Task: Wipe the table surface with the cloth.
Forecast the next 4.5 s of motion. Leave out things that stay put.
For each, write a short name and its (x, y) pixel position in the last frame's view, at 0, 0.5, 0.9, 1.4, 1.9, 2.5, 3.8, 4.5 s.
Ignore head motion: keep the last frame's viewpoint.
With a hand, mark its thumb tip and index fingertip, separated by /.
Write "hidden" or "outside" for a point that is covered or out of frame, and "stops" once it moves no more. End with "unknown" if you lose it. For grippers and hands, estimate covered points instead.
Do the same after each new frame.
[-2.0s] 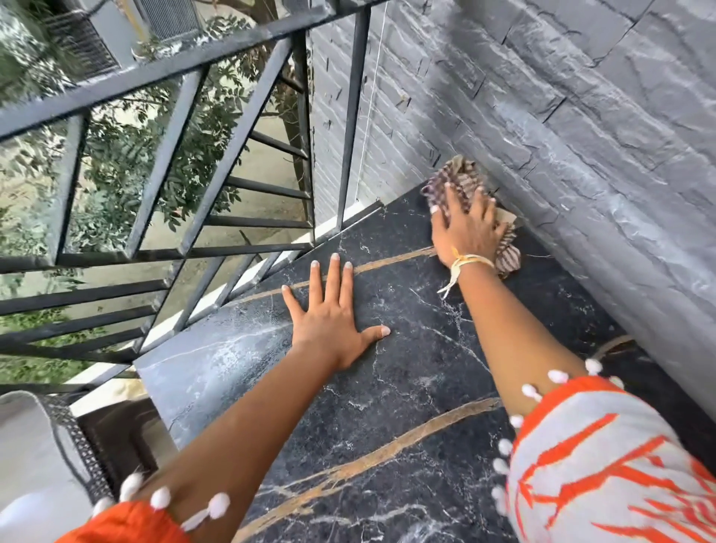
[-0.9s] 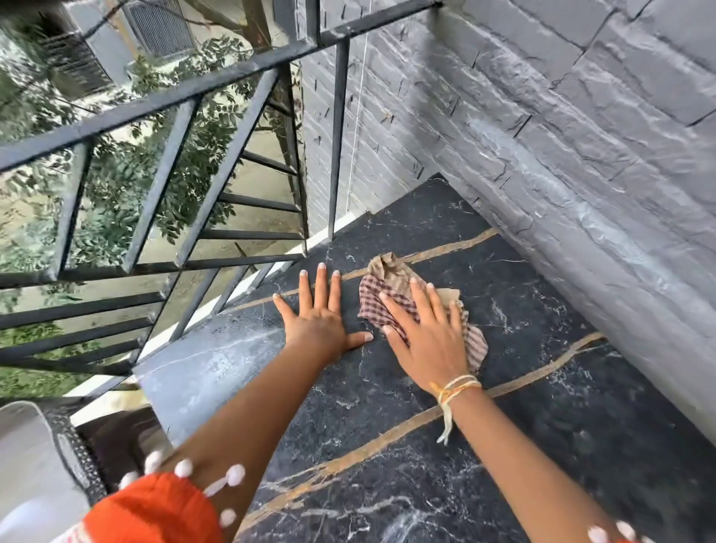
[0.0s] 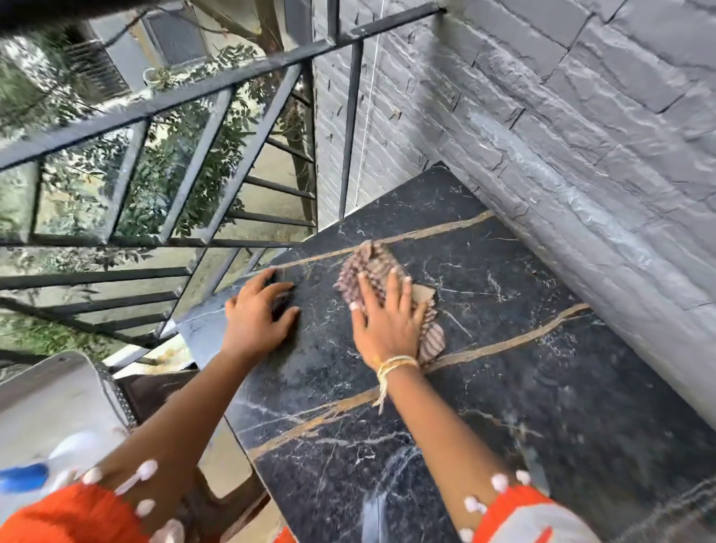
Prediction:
checkered cloth: (386, 293) (425, 290) (252, 376) (426, 301) (259, 403) (454, 267) (472, 203) (539, 279)
left hand: (291, 312)/(286, 288) (203, 359)/(189, 345) (199, 370)/(202, 360) (203, 364)/(204, 362) (199, 363)/(187, 359) (347, 317)/(338, 289) (393, 288)/(380, 251) (393, 289)/(381, 255)
right hand: (354, 310)/(361, 280) (395, 296)/(410, 272) (227, 410)/(227, 370) (395, 308)/(411, 283) (244, 451)/(232, 412) (435, 285)/(437, 257) (451, 207)/(463, 190) (518, 278)/(535, 263)

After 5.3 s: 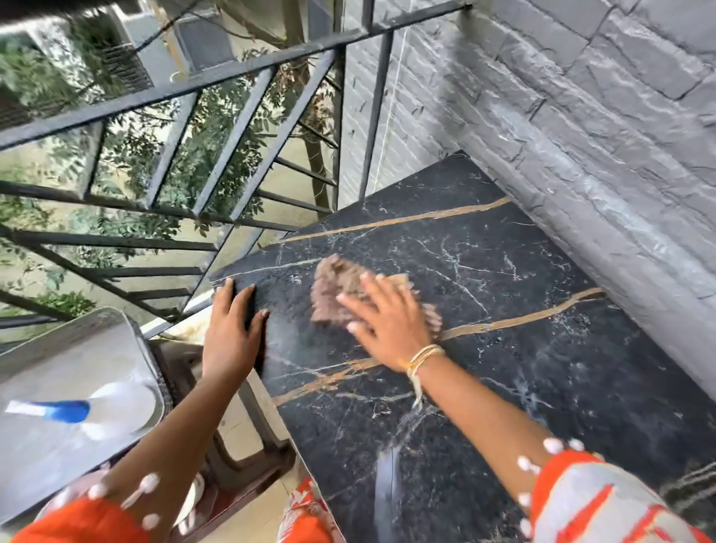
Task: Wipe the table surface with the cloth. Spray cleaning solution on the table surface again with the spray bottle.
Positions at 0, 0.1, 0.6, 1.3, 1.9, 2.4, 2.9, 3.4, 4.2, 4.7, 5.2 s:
checkered cloth: (364, 294) (404, 272) (395, 227) (293, 383) (448, 292) (388, 261) (511, 237) (404, 290) (228, 527) outside outside
left hand: (264, 311)/(250, 288) (263, 312)/(249, 288) (258, 308)/(213, 281) (238, 349)/(259, 350) (277, 357)/(248, 313) (319, 311)/(303, 268) (376, 288)/(364, 252) (370, 285)/(363, 272) (209, 470)/(228, 514) outside outside
right hand: (354, 322)/(347, 293) (401, 289)/(402, 263) (369, 237)/(379, 215) (300, 411)/(274, 391) (418, 301)/(427, 277) (380, 281)/(374, 256) (483, 237)/(503, 225) (390, 308)/(388, 285) (243, 457)/(209, 477) (74, 525)/outside (67, 433)/(102, 399)

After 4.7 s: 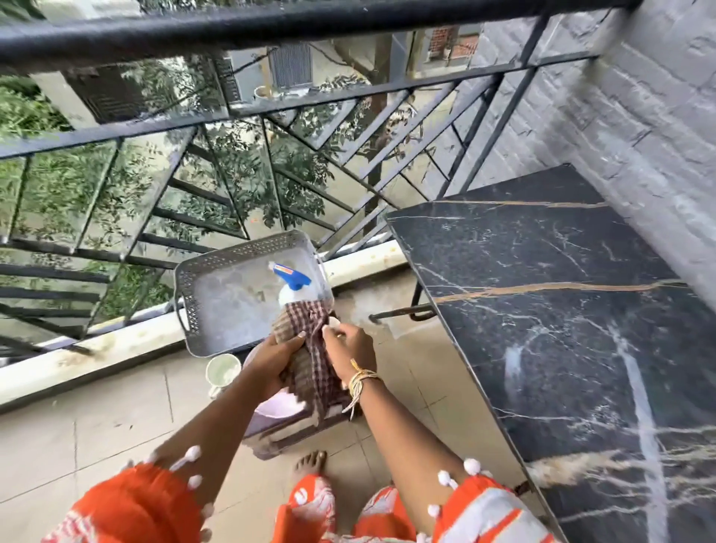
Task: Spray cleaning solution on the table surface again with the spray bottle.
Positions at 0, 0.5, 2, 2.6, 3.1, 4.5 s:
checkered cloth: (307, 353) (253, 326) (457, 339) (445, 346) (463, 344) (567, 279)
white spray bottle with blue nozzle: (299, 291) (295, 290) (601, 429) (605, 430) (655, 445) outside
left hand: (303, 335)/(306, 335) (263, 311)/(265, 313) (470, 336)/(459, 315) (460, 340)/(439, 319) (479, 340)/(456, 316) (584, 274)/(566, 256)
right hand: (326, 327)/(327, 339) (286, 294)/(301, 282) (566, 376)/(569, 376) (574, 385)/(585, 388) (631, 397)/(635, 398) (713, 335)/outside

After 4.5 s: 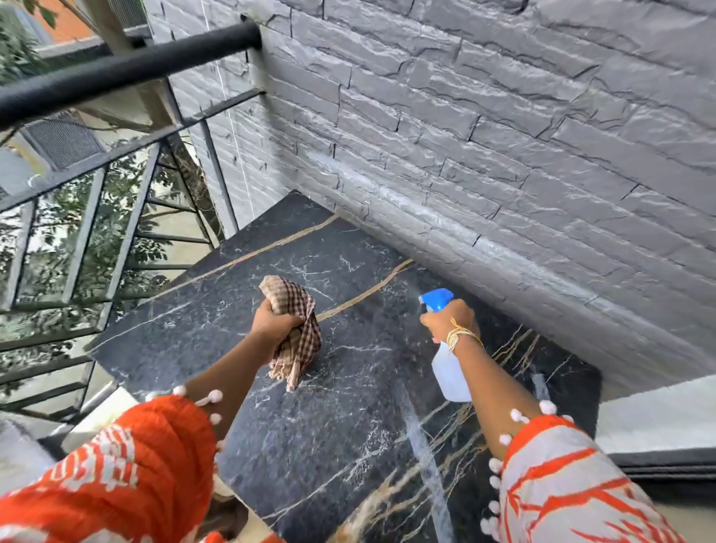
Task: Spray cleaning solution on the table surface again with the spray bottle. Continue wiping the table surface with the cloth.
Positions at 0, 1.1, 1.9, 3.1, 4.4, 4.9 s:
checkered cloth: (293, 329) (271, 344) (154, 517) (205, 478) (297, 433) (294, 387)
white spray bottle with blue nozzle: (450, 349) (422, 350) (348, 474) (424, 419) (485, 411) (485, 411)
left hand: (301, 319)/(287, 304) (272, 336)/(260, 325) (158, 506)/(144, 488) (219, 460)/(209, 446) (285, 417)/(301, 431) (214, 428)/(195, 395)
right hand: (421, 317)/(435, 319) (392, 328)/(404, 322) (305, 449)/(317, 446) (417, 398)/(439, 399) (315, 414)/(319, 384) (298, 409)/(296, 376)

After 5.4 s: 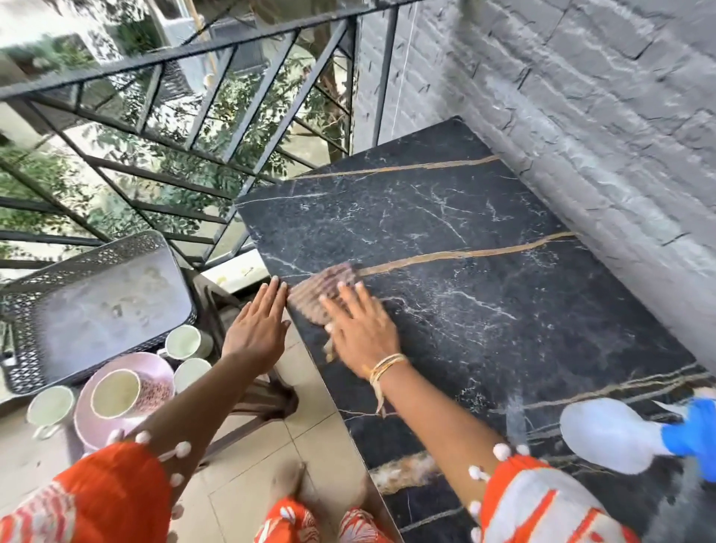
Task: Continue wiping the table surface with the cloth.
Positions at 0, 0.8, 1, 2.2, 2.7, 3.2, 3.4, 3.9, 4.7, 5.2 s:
checkered cloth: (324, 298) (323, 328) (430, 282) (578, 252) (517, 222) (522, 278) (541, 272) (589, 282) (541, 281) (365, 384)
left hand: (287, 316)/(279, 279) (283, 322)/(287, 285) (324, 307)/(322, 274) (444, 277)/(438, 245) (446, 275)/(440, 244) (444, 277)/(438, 248) (446, 277)/(439, 248) (443, 279)/(440, 248) (353, 338)/(357, 297) (340, 343)/(349, 311)
right hand: (334, 325)/(328, 295) (336, 362)/(327, 332) (436, 306)/(436, 278) (555, 264)/(569, 251) (529, 244)/(530, 224) (496, 299)/(512, 284) (529, 294)/(540, 276) (553, 296)/(575, 283) (518, 305)/(528, 284) (388, 429)/(376, 392)

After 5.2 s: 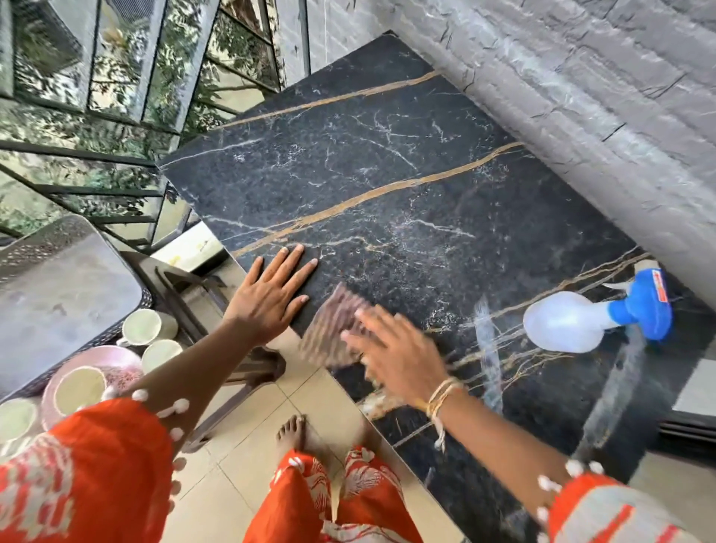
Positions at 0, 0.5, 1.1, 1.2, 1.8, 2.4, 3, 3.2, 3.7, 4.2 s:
checkered cloth: (338, 328) (456, 241) (383, 262) (423, 242) (321, 286) (427, 229) (336, 198) (422, 145) (526, 160) (325, 174)
left hand: (305, 293)/(308, 260) (302, 294)/(300, 257) (283, 290)/(294, 257) (283, 292)/(294, 257) (280, 292)/(286, 256) (282, 291)/(292, 257) (295, 242)/(277, 210) (323, 219)/(306, 188) (325, 217)/(309, 186) (263, 231)/(251, 212)
right hand: (367, 364)/(350, 333) (429, 277)/(439, 251) (400, 293)/(398, 266) (422, 272)/(427, 247) (348, 315)/(334, 294) (414, 262)/(422, 236) (355, 225)/(345, 202) (430, 173)/(428, 150) (510, 175)/(527, 163) (325, 213)/(324, 185)

